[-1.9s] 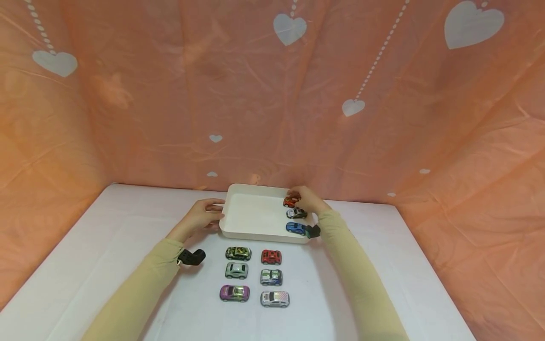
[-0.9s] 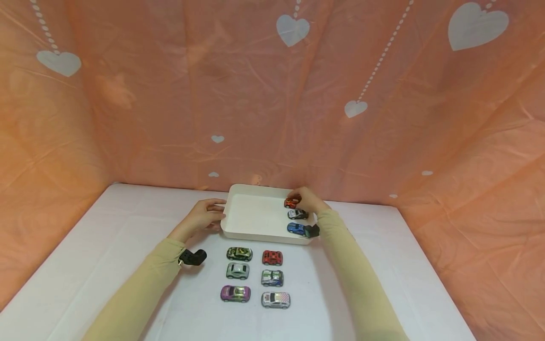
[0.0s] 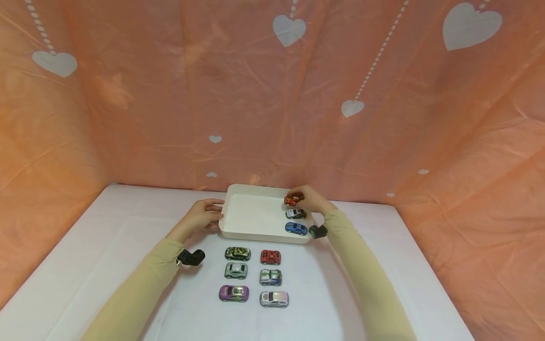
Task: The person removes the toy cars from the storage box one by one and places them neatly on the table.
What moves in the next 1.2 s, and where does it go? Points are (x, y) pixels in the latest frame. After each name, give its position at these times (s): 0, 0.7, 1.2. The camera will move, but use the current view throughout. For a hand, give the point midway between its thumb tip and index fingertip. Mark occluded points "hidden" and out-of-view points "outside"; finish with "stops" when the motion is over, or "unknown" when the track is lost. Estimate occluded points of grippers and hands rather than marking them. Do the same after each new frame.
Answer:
orange-red toy car: (293, 200) (302, 214) (309, 232)
right hand: (289, 201) (297, 215) (305, 233)

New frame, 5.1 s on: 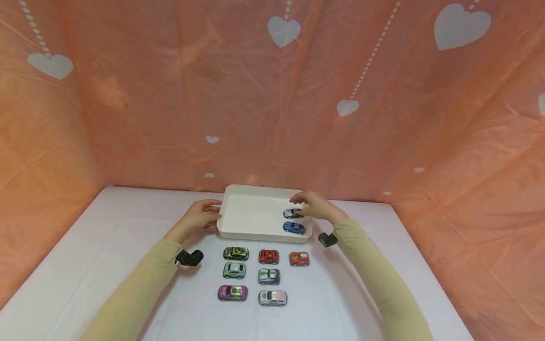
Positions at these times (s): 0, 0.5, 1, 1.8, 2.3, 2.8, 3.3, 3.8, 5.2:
white and black toy police car: (293, 213) (293, 212) (287, 213) (286, 214) (286, 214) (287, 212) (294, 212) (299, 230) (306, 275)
right hand: (292, 208) (288, 209) (284, 210) (285, 213) (284, 214) (285, 213) (289, 214) (296, 231) (306, 277)

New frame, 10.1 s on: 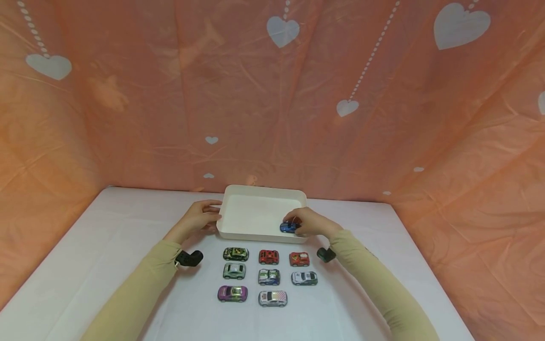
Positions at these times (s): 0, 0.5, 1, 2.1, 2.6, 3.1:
blue toy car: (290, 227) (290, 228) (298, 227) (309, 294) (309, 299) (309, 299)
right hand: (287, 228) (288, 228) (293, 228) (307, 295) (306, 302) (306, 301)

